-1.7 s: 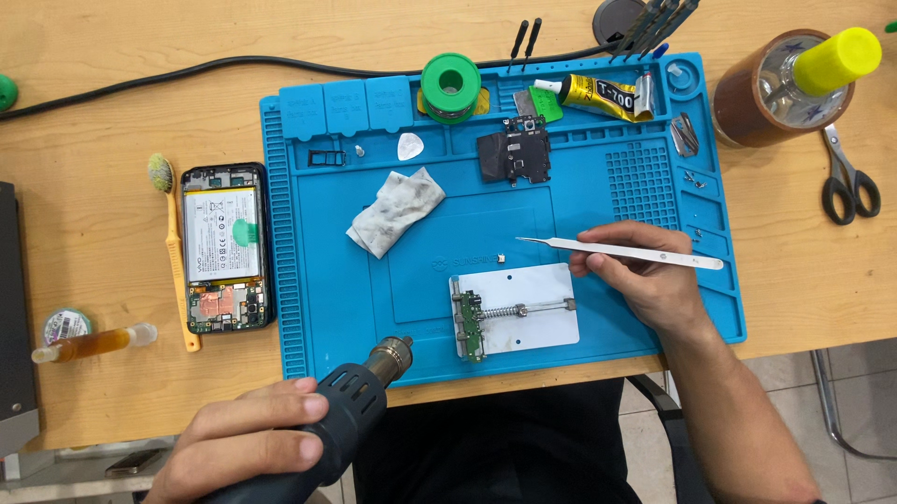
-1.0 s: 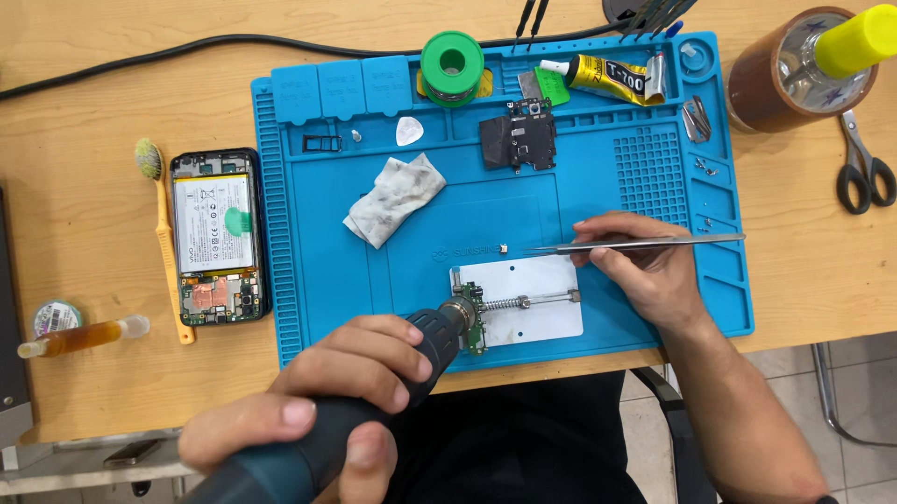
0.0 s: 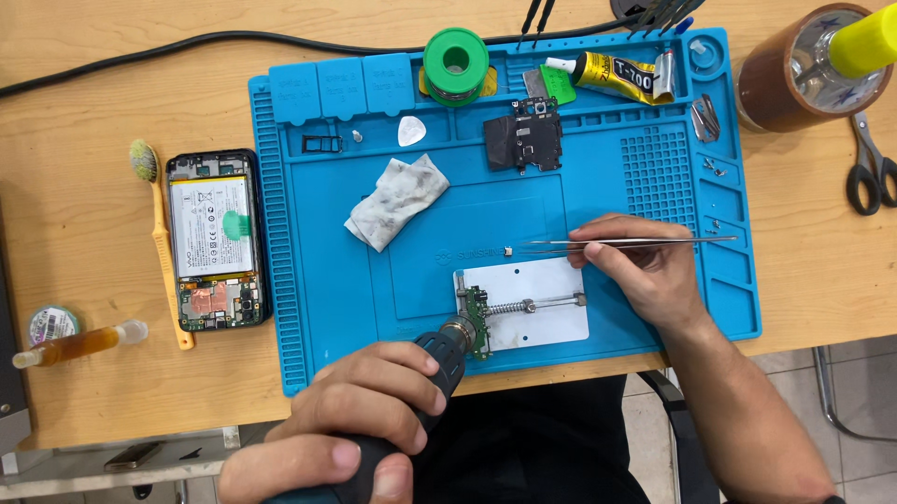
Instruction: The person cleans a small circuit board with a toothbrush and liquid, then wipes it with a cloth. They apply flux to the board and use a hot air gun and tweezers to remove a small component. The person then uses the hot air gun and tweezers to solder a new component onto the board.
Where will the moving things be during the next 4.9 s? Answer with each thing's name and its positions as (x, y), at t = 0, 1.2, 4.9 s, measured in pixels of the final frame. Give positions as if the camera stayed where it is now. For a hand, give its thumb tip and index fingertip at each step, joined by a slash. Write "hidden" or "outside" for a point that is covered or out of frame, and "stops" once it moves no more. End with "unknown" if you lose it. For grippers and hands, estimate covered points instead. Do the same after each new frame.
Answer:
metal tweezers: (631, 241) (620, 250) (601, 351)
tiny silver component: (507, 252) (511, 250) (489, 361)
right hand: (584, 247)/(572, 235) (572, 258)/(563, 245) (569, 358)/(559, 342)

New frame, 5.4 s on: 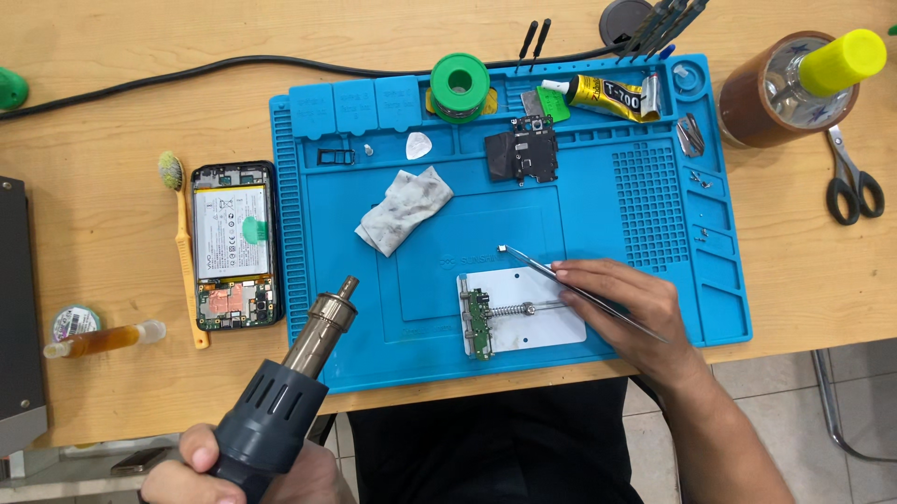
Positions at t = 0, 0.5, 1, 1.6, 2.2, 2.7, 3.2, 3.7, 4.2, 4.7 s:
dark blue hot air gun: (266, 424) (287, 395) (330, 425) (338, 416) (339, 409) (342, 408) (337, 449) (335, 442) (346, 438) (342, 438)
metal tweezers: (584, 294) (596, 294) (610, 286) (605, 274) (602, 263) (600, 264) (599, 262) (582, 279) (606, 284) (625, 256)
tiny silver component: (502, 249) (503, 242) (503, 242) (503, 242) (507, 232) (502, 231) (502, 231) (501, 225) (518, 245) (519, 243)
left hand: (225, 439)/(223, 475) (228, 439)/(303, 435) (293, 458)/(330, 438) (309, 448)/(346, 443) (312, 431)/(353, 441) (314, 433)/(353, 436) (313, 472)/(320, 453) (312, 473)/(322, 460) (310, 478)/(321, 439) (309, 486)/(322, 459)
right hand: (564, 305)/(557, 277) (573, 298)/(568, 273) (585, 288)/(584, 261) (582, 279)/(579, 253) (585, 270)/(578, 247) (581, 271)/(575, 248) (579, 262)/(570, 246) (560, 277)/(557, 259) (584, 283)/(579, 262) (609, 251)/(597, 243)

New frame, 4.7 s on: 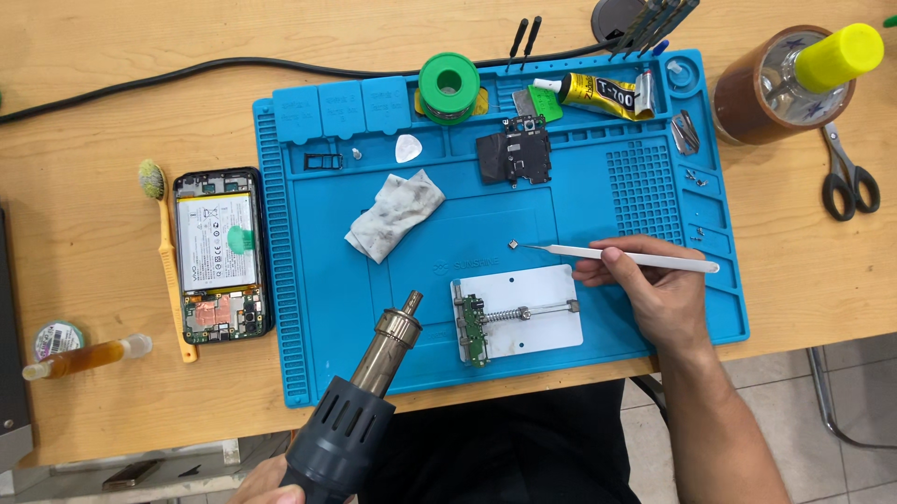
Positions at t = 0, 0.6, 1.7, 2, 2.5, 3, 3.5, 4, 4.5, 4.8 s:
dark blue hot air gun: (338, 442) (342, 435) (367, 426) (384, 434) (378, 424) (364, 420) (383, 403) (379, 411) (375, 407) (387, 408)
metal tweezers: (621, 256) (620, 252) (612, 309) (616, 313) (620, 313) (620, 314) (620, 314) (621, 315) (622, 316) (615, 312)
tiny silver component: (513, 244) (514, 241) (503, 326) stops
left hand: (305, 492)/(318, 464) outside/(321, 476) (350, 490)/(329, 423) (393, 465)/(341, 454) (350, 480)/(341, 415) (349, 466)/(331, 404) (371, 450)/(354, 391) (367, 454)/(348, 401) (362, 458)/(346, 403) (374, 455)/(358, 401)
right hand: (605, 251)/(592, 243) (606, 246)/(590, 240) (606, 305)/(588, 303) (610, 310)/(593, 307) (614, 308)/(594, 306) (614, 310)/(594, 307) (614, 311)/(594, 308) (613, 310)/(593, 308) (615, 309)/(595, 308) (606, 308)/(588, 307)

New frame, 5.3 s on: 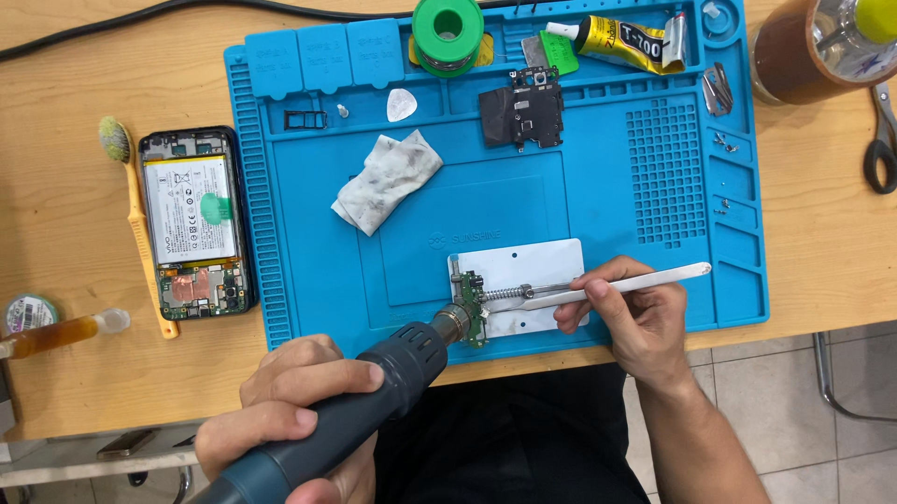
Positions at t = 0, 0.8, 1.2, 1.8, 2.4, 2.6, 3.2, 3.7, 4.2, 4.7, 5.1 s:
dark blue hot air gun: (334, 419) (335, 422) (332, 427) (342, 419) (356, 405) (336, 409) (333, 406) (338, 402) (353, 419) (346, 424) (345, 402)
tiny silver component: (485, 314) (482, 307) (481, 307) (479, 308) (480, 300) (480, 298) (480, 297) (480, 297) (479, 296) hidden hidden
left hand: outside/(292, 419) outside/(295, 423) outside/(292, 425) (311, 490)/(308, 408) (337, 455)/(322, 392) (315, 469)/(305, 398) (313, 462)/(301, 394) (315, 464)/(306, 388) (327, 472)/(323, 404) (317, 485)/(315, 409) (327, 464)/(314, 388)

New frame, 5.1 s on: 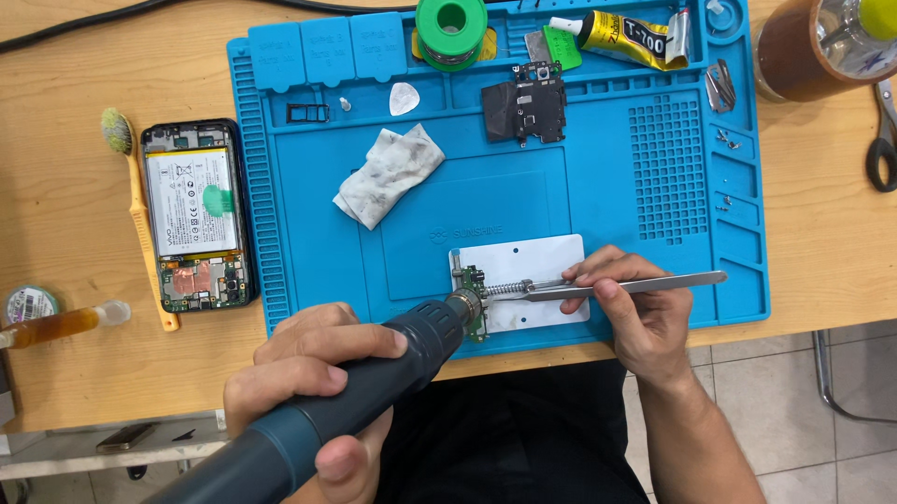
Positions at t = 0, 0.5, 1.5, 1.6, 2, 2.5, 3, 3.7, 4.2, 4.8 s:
left hand: (336, 449)/(321, 377) (357, 435)/(340, 378) (337, 443)/(324, 380) (335, 442)/(324, 380) (341, 437)/(332, 376) (337, 441)/(325, 380) (338, 441)/(326, 379) (332, 443)/(322, 380) (319, 452)/(312, 382) (319, 452)/(309, 384)
right hand: (601, 285)/(583, 283) (598, 285)/(580, 283) (585, 291)/(568, 288) (586, 291)/(569, 288) (586, 291)/(569, 288) (591, 284)/(574, 284) (589, 284)/(571, 285) (591, 283)/(574, 283) (586, 289)/(568, 287) (580, 293)/(562, 288)

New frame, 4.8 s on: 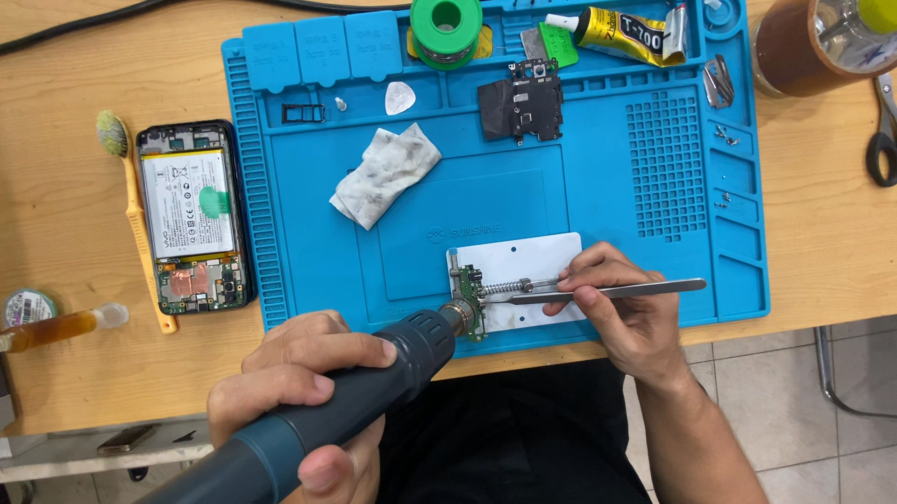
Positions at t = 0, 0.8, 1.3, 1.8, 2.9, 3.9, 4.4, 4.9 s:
dark blue hot air gun: (341, 400) (344, 400) (343, 400) (347, 398) (366, 390) (384, 397) (400, 434) (394, 438)
left hand: (315, 456)/(306, 387) (319, 458)/(310, 386) (321, 459)/(310, 386) (323, 456)/(318, 380) (359, 439)/(342, 372) (362, 480)/(347, 392) (369, 463)/(352, 457) (348, 464)/(338, 472)

